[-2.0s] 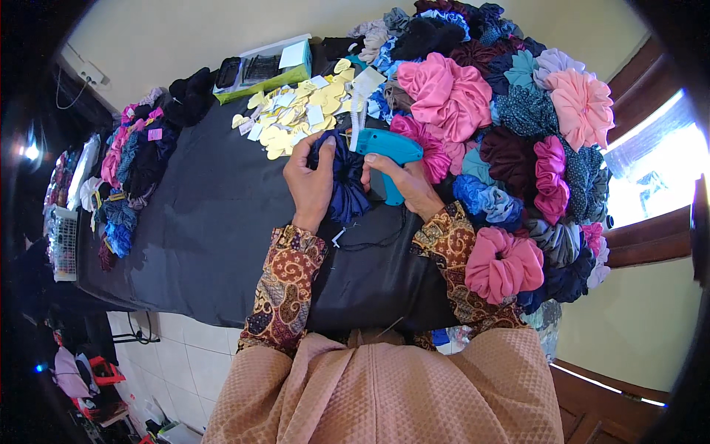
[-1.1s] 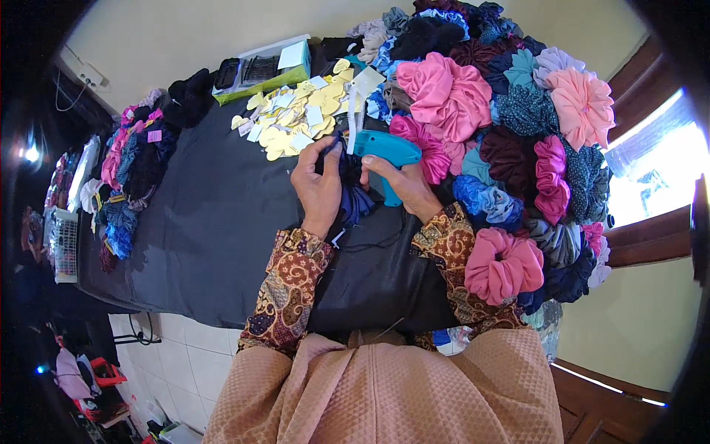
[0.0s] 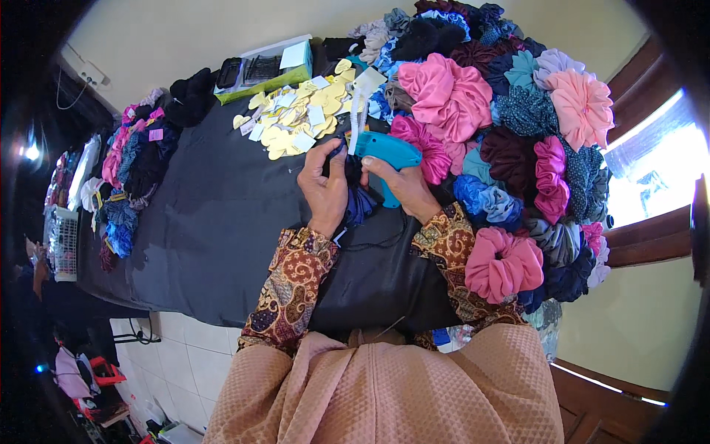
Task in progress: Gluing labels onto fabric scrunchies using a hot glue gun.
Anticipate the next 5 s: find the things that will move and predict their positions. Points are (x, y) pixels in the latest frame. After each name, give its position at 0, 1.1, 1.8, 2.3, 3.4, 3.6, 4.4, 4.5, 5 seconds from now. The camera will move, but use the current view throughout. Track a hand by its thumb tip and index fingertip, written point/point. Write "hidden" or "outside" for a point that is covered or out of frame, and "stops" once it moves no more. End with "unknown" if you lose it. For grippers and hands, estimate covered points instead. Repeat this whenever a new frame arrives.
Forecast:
left hand: (340, 152)/(338, 145) (342, 152)/(340, 144) (335, 145)/(330, 138) (335, 148)/(334, 138) (345, 153)/(343, 140) (341, 150)/(342, 140) (347, 150)/(349, 139) (345, 149)/(349, 140) (345, 147)/(362, 135)
right hand: (366, 161)/(358, 152) (366, 160)/(361, 156) (365, 161)/(359, 153) (362, 165)/(359, 156) (371, 155)/(366, 157) (377, 150)/(368, 159) stops

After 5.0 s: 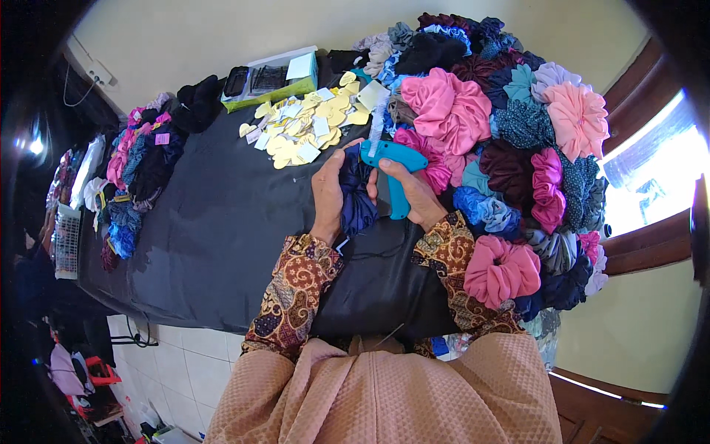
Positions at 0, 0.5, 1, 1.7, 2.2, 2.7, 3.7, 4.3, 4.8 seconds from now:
navy satin scrunchie: (356, 193) (360, 202) (366, 204) (364, 204) (364, 206) (359, 200) (346, 191) (343, 192) (176, 141)
yellow printed label: hidden hidden hidden hidden hidden hidden (345, 152) (354, 162) (165, 169)
left hand: (350, 158)/(366, 146) (353, 160)/(353, 147) (356, 161)/(354, 148) (356, 162)/(354, 148) (351, 162)/(349, 152) (352, 159)/(351, 150) (321, 152)/(323, 148) (326, 163)/(325, 157) (179, 182)/(185, 171)
right hand: (382, 160)/(369, 164) (378, 161)/(366, 161) (376, 160)/(370, 164) (375, 163)/(370, 167) (367, 166)/(363, 170) (372, 164)/(367, 163) (391, 147)/(380, 162) stops

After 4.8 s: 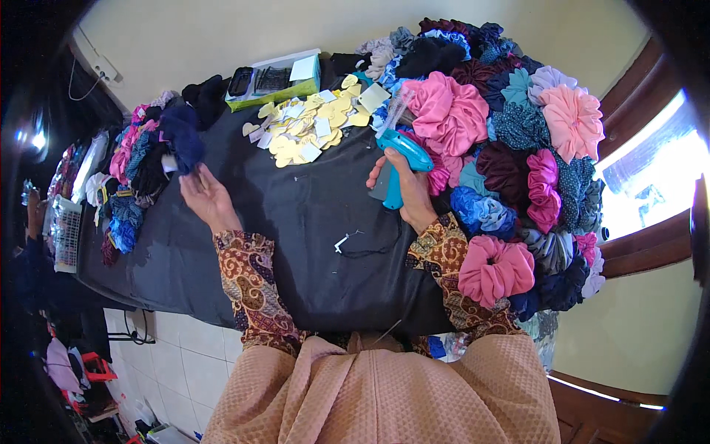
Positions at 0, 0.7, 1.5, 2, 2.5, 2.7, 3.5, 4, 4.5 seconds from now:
teal tagging gun: (403, 152) (397, 155) (411, 151) (388, 165) (420, 144) stops
hot pink satin scrunchie: (433, 166) (433, 166) (438, 170) (375, 167) (363, 179) (365, 182) (375, 204) stops
yellow printed label: (170, 163) (202, 147) stops
left hand: (183, 176)/(189, 166) (309, 156)/(297, 143) (328, 165)/(322, 152) (322, 163)/(316, 150) (361, 173)/(354, 153) (365, 187)/(357, 153) (367, 166)/(368, 151) (349, 150)/(337, 132) (362, 161)/(355, 139)
right hand: (389, 149)/(380, 161) (378, 157)/(373, 159) (391, 152)/(393, 151) (369, 169)/(366, 164) (414, 144)/(392, 156) (412, 142)/(393, 154) stops

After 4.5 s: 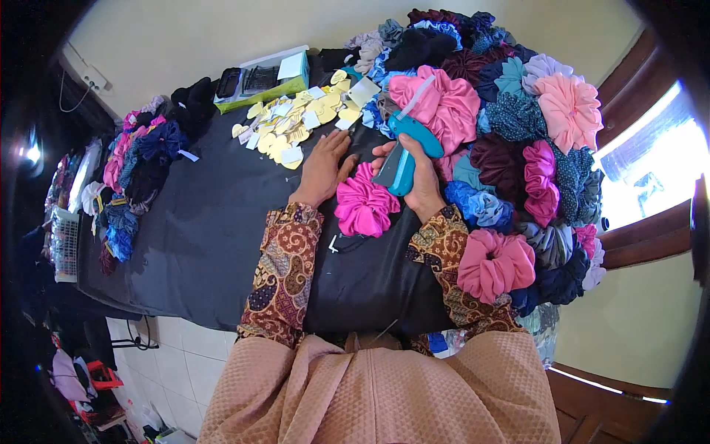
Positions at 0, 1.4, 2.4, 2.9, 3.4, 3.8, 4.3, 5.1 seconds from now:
hot pink satin scrunchie: (365, 202) (390, 220) (359, 191) (348, 181) (359, 309) (362, 204) stops
small white plastic fastener strip: (333, 244) (371, 257) (375, 265) (375, 265) (398, 301) stops
left hand: (353, 158)/(345, 136) (363, 226)/(368, 185) (349, 199)/(347, 175) (338, 190)/(335, 164) (352, 303)/(371, 293) (339, 177)/(342, 168) (308, 158)/(292, 144) (324, 156)/(308, 137)

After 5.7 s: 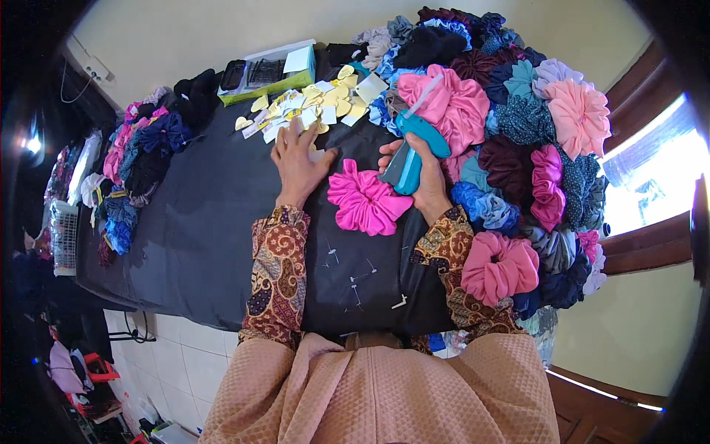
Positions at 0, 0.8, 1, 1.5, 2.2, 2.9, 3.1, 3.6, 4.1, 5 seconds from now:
teal tagging gun: hidden hidden (420, 136) (420, 136) (421, 136) (406, 141) stops
hot pink satin scrunchie: (366, 199) (366, 199) (366, 199) (366, 199) (366, 199) (362, 209) (358, 211) (356, 208) (357, 200) (350, 176)
white rectangular label: hidden (324, 140) (324, 140) (317, 144) (330, 143) (361, 149) (362, 151) (337, 146) (353, 146) (328, 139)
left hand: (327, 150)/(310, 128) (301, 136)/(296, 131) (300, 137)/(298, 132) (301, 146)/(296, 130) (328, 151)/(321, 140) (349, 148)/(347, 139) (355, 151)/(352, 141) (337, 150)/(336, 152) (348, 152)/(346, 151) (326, 142)/(324, 138)

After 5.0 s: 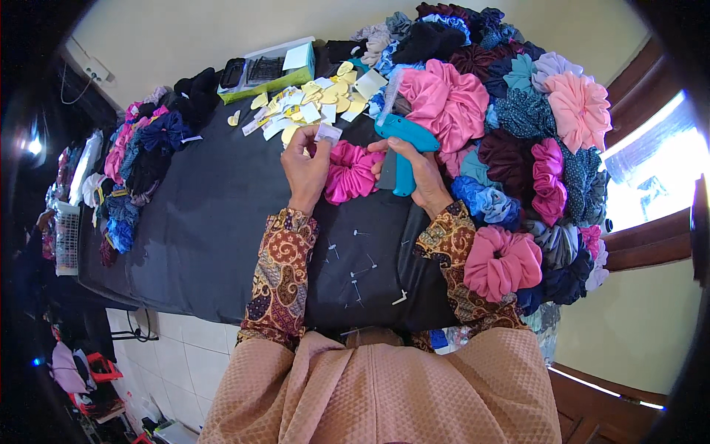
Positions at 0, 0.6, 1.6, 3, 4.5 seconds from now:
teal tagging gun: (406, 135) (397, 141) (405, 138) hidden (389, 145)
white rectangular label: (328, 134) (344, 141) (347, 137) (350, 131) (351, 145)
left hand: (326, 137)/(324, 134) (344, 144)/(344, 140) (350, 143)/(350, 134) (348, 139)/(345, 131) (335, 140)/(334, 138)
right hand: (394, 138)/(380, 144) (376, 160)/(375, 146) (379, 157)/(378, 142) unknown

